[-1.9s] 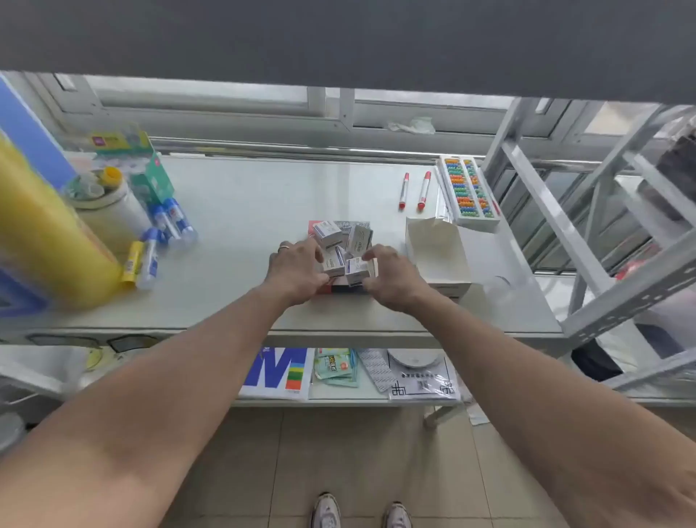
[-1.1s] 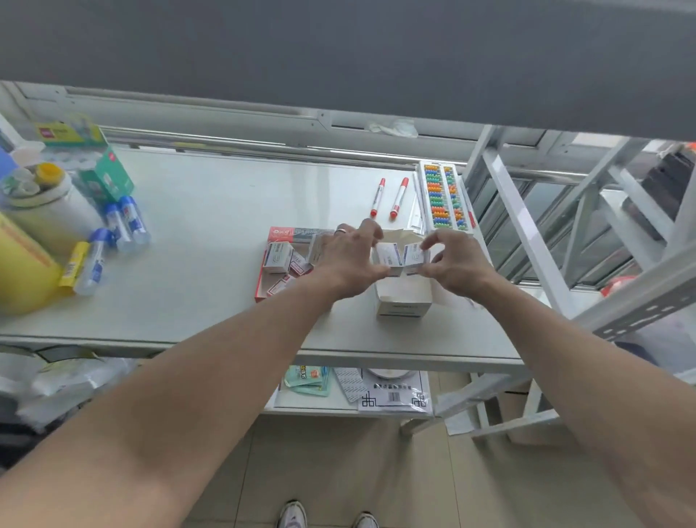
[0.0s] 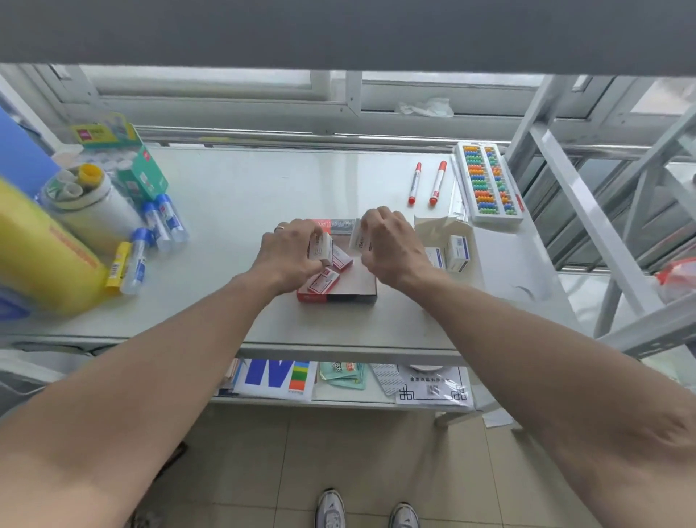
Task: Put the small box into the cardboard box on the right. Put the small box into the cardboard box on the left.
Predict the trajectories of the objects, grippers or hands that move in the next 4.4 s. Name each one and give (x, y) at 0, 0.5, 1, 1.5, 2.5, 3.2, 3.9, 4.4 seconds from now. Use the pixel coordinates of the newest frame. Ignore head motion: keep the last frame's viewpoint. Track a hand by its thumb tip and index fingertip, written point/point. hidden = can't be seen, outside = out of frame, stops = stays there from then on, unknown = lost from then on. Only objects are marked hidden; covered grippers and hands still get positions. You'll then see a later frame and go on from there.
small white and blue box: (320, 246) (450, 260) (433, 268) stops
small white and blue box: (358, 235) (475, 255) (460, 278) stops
small red and white box: (339, 257) (339, 257) (339, 257) (340, 263) (346, 259) (347, 268) stops
left hand: (328, 263)/(321, 236) (469, 279)/(449, 248) (343, 269)/(349, 255) (318, 288)/(332, 270) (323, 280)/(328, 261) (325, 280)/(328, 248) (327, 282)/(331, 243) (326, 281)/(330, 242)
right hand: (371, 247)/(368, 229) (477, 273)/(474, 247) (442, 254)/(435, 236) (364, 262)/(330, 262) (351, 239)/(349, 251) (351, 283)/(342, 243) stops

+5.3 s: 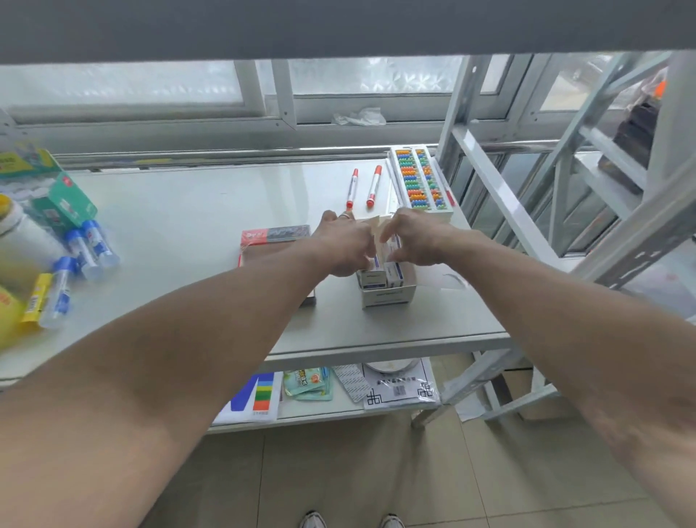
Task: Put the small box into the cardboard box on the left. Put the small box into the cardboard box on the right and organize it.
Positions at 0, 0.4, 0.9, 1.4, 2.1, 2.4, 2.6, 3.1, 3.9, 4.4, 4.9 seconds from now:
small white and blue box: (394, 274) (394, 274) (394, 274) (394, 267) (400, 255) (398, 259) (397, 276) (396, 275) stops
left hand: (372, 260)/(374, 253) (369, 259)/(375, 255) (372, 256)/(370, 242) (383, 269)/(375, 259) (384, 281)/(374, 267) (383, 283)/(369, 270) (386, 286)/(368, 273) (384, 287)/(371, 249) (382, 285)/(369, 236) (382, 283)/(368, 234) (287, 252)/(292, 247)
right hand: (387, 258)/(379, 240) (396, 253)/(391, 233) (397, 259)/(400, 251) (391, 279)/(395, 268) (409, 256)/(420, 250) (397, 265)/(420, 262) (402, 275)/(416, 269) (401, 284)/(389, 248) (398, 280)/(389, 247) (397, 279)/(387, 245) (408, 266)/(404, 253)

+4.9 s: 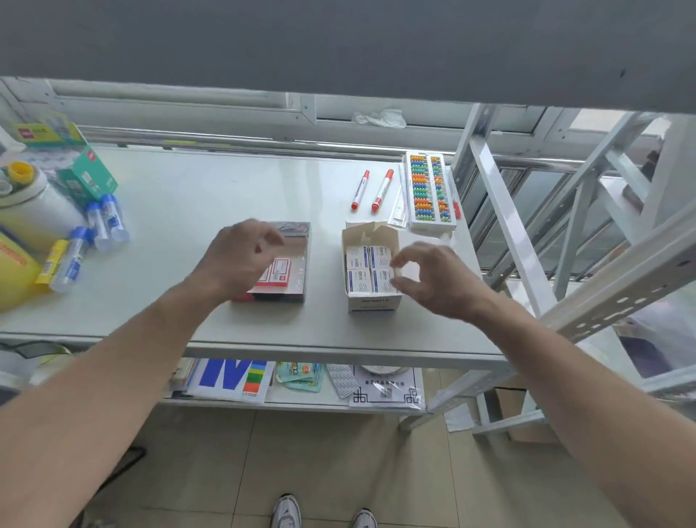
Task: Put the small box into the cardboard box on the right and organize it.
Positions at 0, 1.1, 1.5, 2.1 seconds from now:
left hand: (275, 251)/(282, 246) (248, 298)/(244, 299) (249, 302)/(245, 302) (247, 308)/(245, 293)
right hand: (391, 279)/(391, 265) (386, 298)/(386, 306) (387, 299)/(386, 302) (388, 304)/(386, 289)

